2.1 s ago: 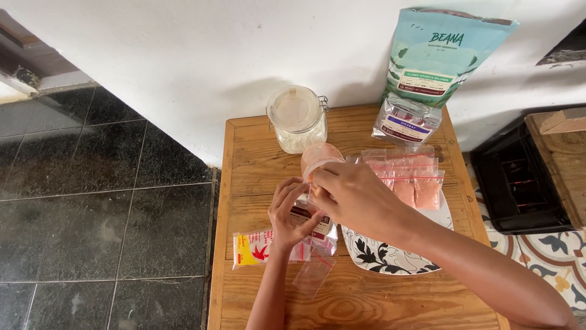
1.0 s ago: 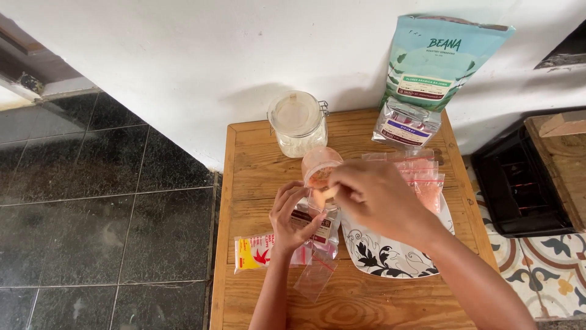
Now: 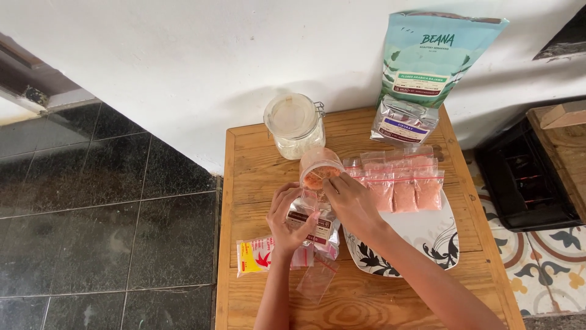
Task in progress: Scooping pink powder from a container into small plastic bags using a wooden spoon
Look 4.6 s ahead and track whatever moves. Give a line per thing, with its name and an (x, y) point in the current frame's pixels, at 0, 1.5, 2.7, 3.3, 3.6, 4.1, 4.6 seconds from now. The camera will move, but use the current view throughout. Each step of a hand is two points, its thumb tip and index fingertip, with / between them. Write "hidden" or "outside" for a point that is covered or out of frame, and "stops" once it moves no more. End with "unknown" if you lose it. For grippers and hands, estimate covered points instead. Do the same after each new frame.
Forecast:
small wooden spoon: (325, 181) (329, 186) (326, 190) (348, 188) (355, 186) (340, 194) (337, 194)
right hand: (332, 184)/(327, 187) (348, 189)/(344, 197) (336, 199)/(333, 198) (369, 193)/(369, 188) (384, 188)/(385, 183) (367, 190)/(368, 187) (359, 190)/(358, 189)

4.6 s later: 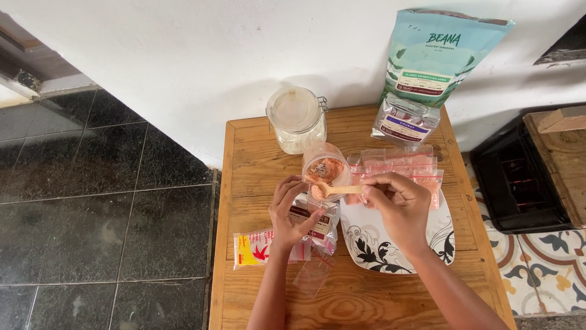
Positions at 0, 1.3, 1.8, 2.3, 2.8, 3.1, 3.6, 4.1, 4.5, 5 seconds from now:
small wooden spoon: (340, 190) (333, 173) (337, 172) (328, 176) (324, 178) (323, 174) (324, 172) (323, 177) (327, 180) (331, 177)
right hand: (362, 187)/(361, 185) (338, 183)/(337, 186) (342, 179)/(340, 184) (334, 178)/(332, 183) (330, 182)/(328, 186) (331, 181)/(326, 183) (333, 179)/(327, 181) (335, 184)/(332, 191) (338, 187)/(337, 195) (340, 186)/(334, 186)

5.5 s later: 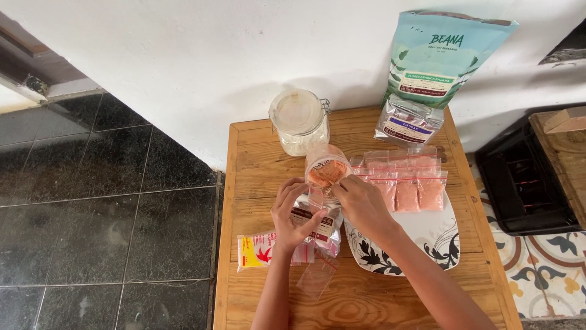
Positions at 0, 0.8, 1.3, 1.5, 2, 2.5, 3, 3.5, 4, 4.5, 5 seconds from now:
small wooden spoon: (331, 182) (330, 192) (335, 197) (338, 196) (335, 183) (329, 176) (328, 186) (339, 192) (349, 189) (355, 194) (344, 192)
right hand: (346, 202)/(341, 197) (340, 202)/(337, 206) (351, 207)/(351, 202) (355, 204)/(356, 203) (347, 185)/(347, 187) (341, 181)/(342, 189) (338, 191)/(335, 195) (357, 197)/(356, 196) (372, 194)/(371, 195) (386, 190)/(386, 186) (368, 192)/(367, 186)

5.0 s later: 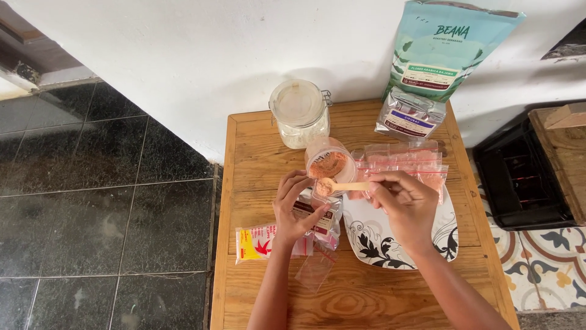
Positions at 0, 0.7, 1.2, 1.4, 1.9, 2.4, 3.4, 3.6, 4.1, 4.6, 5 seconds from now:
small wooden spoon: (347, 186) (331, 195) (341, 168) (338, 164) (339, 165) (339, 166) (335, 180) (335, 183) (341, 185) (346, 182) (351, 183)
right hand: (371, 186)/(371, 180) (349, 195)/(341, 203) (352, 176)/(348, 177) (344, 171)/(339, 173) (344, 190)/(343, 186) (352, 176)/(350, 181) (349, 187)/(344, 194) (350, 186)/(343, 189) (358, 191)/(357, 189) (372, 188)/(371, 186) (376, 191)/(377, 187)

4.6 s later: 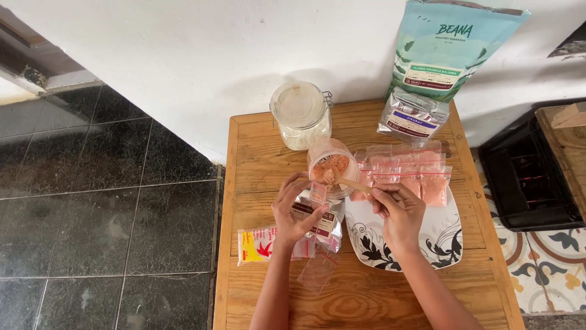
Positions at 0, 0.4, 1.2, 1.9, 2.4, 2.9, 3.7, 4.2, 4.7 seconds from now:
small wooden spoon: (350, 183) (355, 185) (362, 182) (350, 186) (348, 186) (326, 188) (330, 182) (335, 170) (334, 174)
right hand: (375, 189)/(375, 187) (380, 193)/(381, 188) (395, 185)/(398, 176) (379, 176)/(379, 164) (373, 176)/(376, 164) (331, 178)/(319, 168) (344, 178)/(336, 182) (347, 180)/(347, 179) (347, 196)/(355, 189)

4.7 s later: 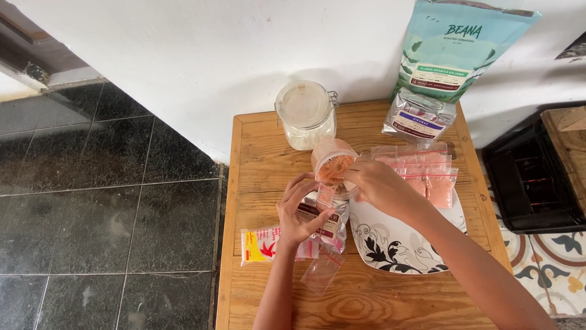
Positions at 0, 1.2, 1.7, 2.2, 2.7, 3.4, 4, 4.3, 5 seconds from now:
small wooden spoon: (338, 175) (355, 182) (359, 182) (352, 186) (347, 185) (330, 193) (337, 170) (333, 172) (335, 176)
right hand: (351, 197)/(359, 191) (380, 187)/(378, 182) (392, 180)/(389, 175) (383, 176)/(382, 171) (368, 179)/(365, 177) (337, 185)/(334, 193) (355, 190)/(349, 179) (345, 180)/(344, 179) (349, 184)/(347, 189)

